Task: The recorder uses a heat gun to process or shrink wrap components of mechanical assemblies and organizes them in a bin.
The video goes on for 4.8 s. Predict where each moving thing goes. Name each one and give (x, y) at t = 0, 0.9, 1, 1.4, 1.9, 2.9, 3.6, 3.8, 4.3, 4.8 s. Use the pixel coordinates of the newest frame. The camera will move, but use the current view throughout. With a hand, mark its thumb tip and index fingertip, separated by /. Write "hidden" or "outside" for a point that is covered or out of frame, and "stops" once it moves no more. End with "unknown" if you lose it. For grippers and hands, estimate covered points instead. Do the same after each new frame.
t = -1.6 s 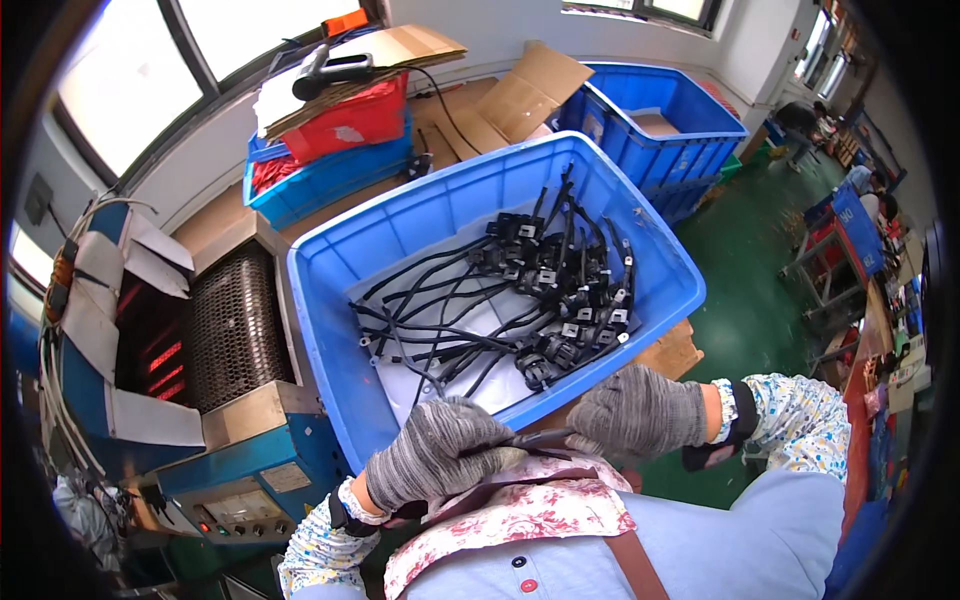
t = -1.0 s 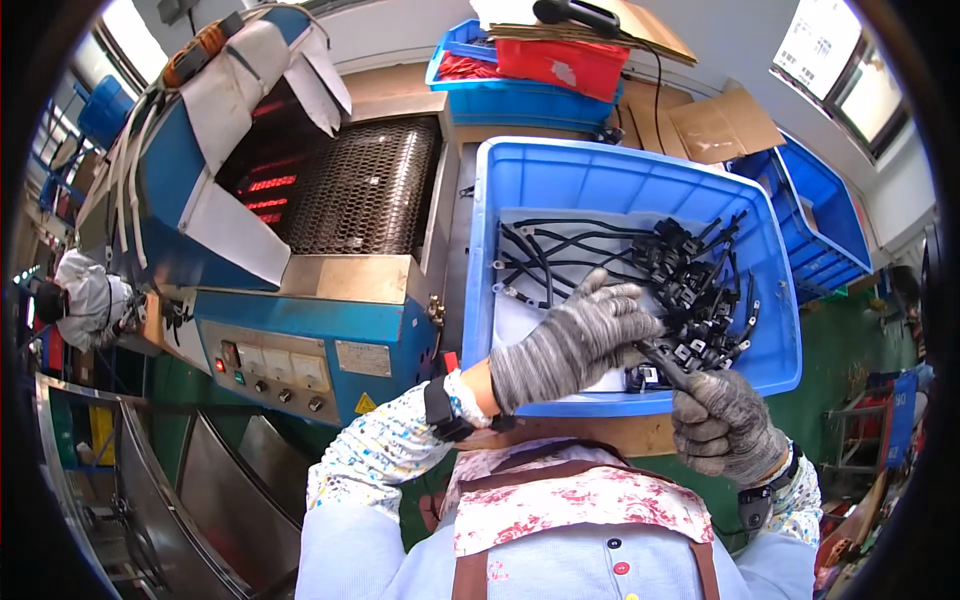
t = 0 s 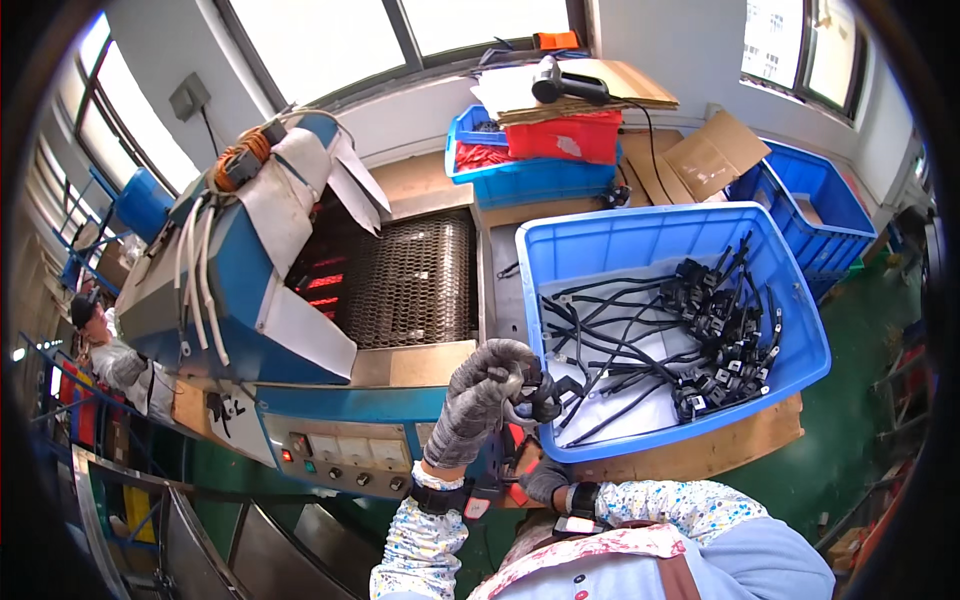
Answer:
black cable assembly with relay: (540, 397) (614, 389) (614, 385) (702, 396) (756, 406) (756, 375) (719, 399) (717, 398) (713, 404) (718, 398)
small cutting pliers: (513, 454) (531, 470) (547, 476) (719, 436) (754, 502) (818, 345) (821, 337) (812, 340) (803, 357) (791, 354)
left hand: (514, 382)/(526, 354) (577, 355)/(583, 376) (583, 352)/(583, 372) (720, 391)/(704, 397) (766, 418)/(760, 418) (780, 327)/(756, 334) (762, 349)/(748, 363) (761, 351)/(748, 367) (753, 367)/(741, 384) (753, 358)/(740, 374)
right hand: (509, 456)/(500, 465) (555, 461)/(540, 470) (591, 488)/(572, 496) (736, 460)/(734, 447) (772, 508)/(756, 506) (826, 362)/(846, 330) (840, 353)/(828, 331) (836, 353)/(823, 332) (831, 352)/(816, 339) (814, 369)/(804, 335)

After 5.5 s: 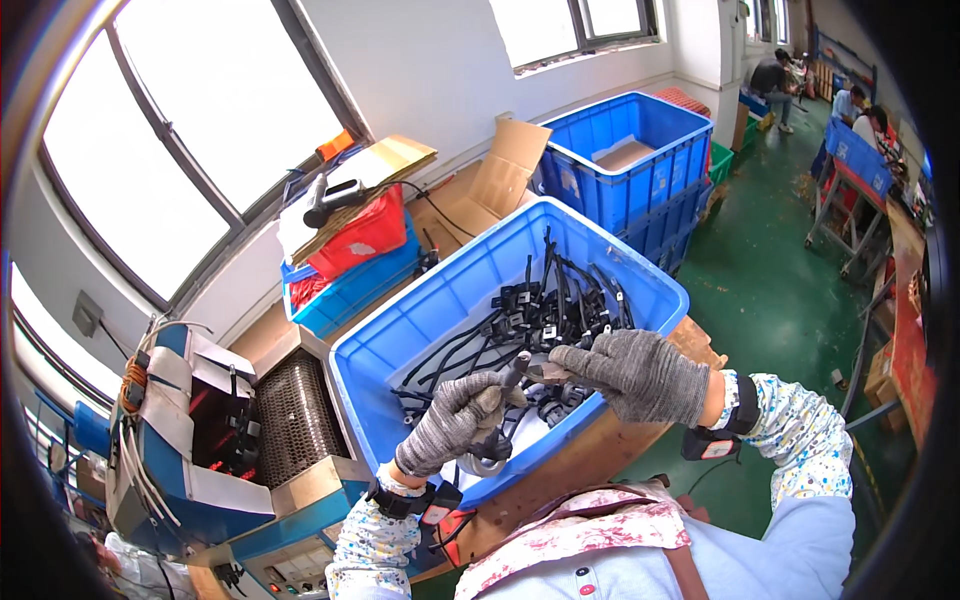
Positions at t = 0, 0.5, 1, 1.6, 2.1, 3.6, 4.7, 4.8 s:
black cable assembly with relay: (492, 438) (504, 432) (504, 434) (501, 436) (509, 436) (475, 468) stops
small cutting pliers: (558, 374) (580, 391) (582, 386) (578, 392) (593, 394) (609, 520) stops
left hand: (502, 393)/(519, 401) (519, 393)/(531, 383) (517, 397)/(532, 395) (519, 399)/(531, 397) (528, 408)/(540, 395) (524, 552)/(544, 524) stops
right hand: (596, 389)/(558, 354) (607, 414)/(589, 363) (610, 409)/(590, 358) (595, 415)/(583, 366) (613, 416)/(589, 374) (642, 502)/(582, 501) (645, 512)/(584, 505) (646, 511)/(585, 505)

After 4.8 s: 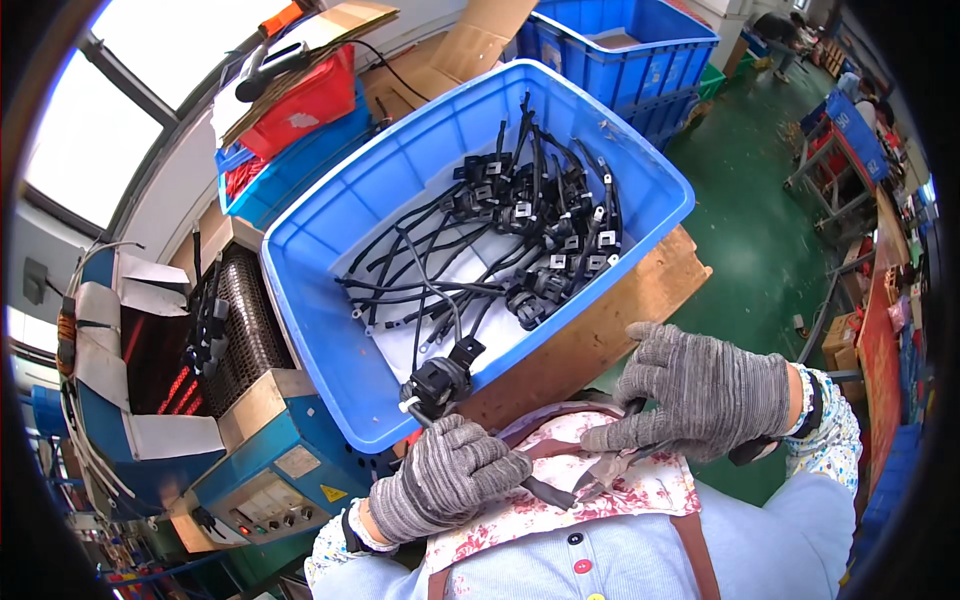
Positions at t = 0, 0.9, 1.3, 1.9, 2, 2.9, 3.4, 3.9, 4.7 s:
black cable assembly with relay: (441, 382) (441, 381) (439, 379) (445, 379) (446, 380) (462, 351) (491, 316) (511, 317) (510, 323)
small cutting pliers: (612, 466) (580, 469) (586, 460) (585, 457) (585, 458) (608, 359) (701, 302) (634, 320) (643, 351)
left hand: (505, 492)/(529, 460) (503, 492)/(525, 465) (505, 486)/(528, 454) (492, 479)/(538, 448) (493, 480)/(542, 450) (480, 387)/(526, 361) (497, 347)/(536, 323) (535, 336)/(578, 315) (536, 338)/(570, 326)
right hand: (653, 449)/(587, 442) (595, 444)/(548, 455) (600, 436)/(556, 435) (608, 422)/(549, 428) (609, 423)/(551, 428) (618, 409)/(587, 370) (691, 309)/(692, 291) (658, 346)/(636, 297) (671, 370)/(656, 331)

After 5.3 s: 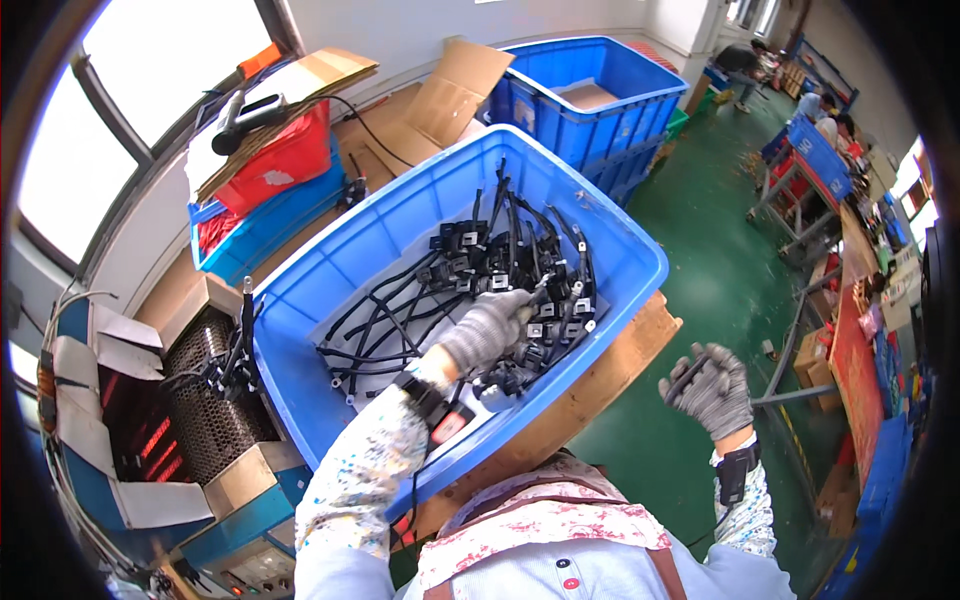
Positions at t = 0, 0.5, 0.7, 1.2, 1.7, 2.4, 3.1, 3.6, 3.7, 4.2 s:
black cable assembly with relay: (502, 357) (523, 357) (525, 353) (493, 342) hidden hidden hidden hidden hidden hidden
small cutting pliers: (686, 378) (660, 377) (642, 371) (710, 234) (351, 467) (363, 486) (363, 486) hidden hidden hidden
bunch of black cable assemblies: (231, 367) (231, 367) (231, 367) (231, 367) (231, 367) (231, 367) (213, 382) (144, 414) (202, 390) (495, 324)
left hand: (524, 311)/(528, 310) (496, 382)/(501, 381) (506, 361)/(507, 357) (410, 336)/(408, 306) (269, 526)/(267, 515) (261, 529)/(257, 521) (208, 444)/(217, 418) (180, 437)/(204, 389) (191, 411)/(216, 363) (397, 349)/(386, 329)
right hand: (719, 348)/(705, 346) (661, 359)/(652, 353) (635, 343)/(632, 337) (724, 216)/(711, 210) (349, 485)/(355, 499) (279, 406)/(294, 401) (225, 312)/(231, 336) (176, 243)/(206, 301) (260, 182)/(294, 246) (515, 224)/(531, 239)

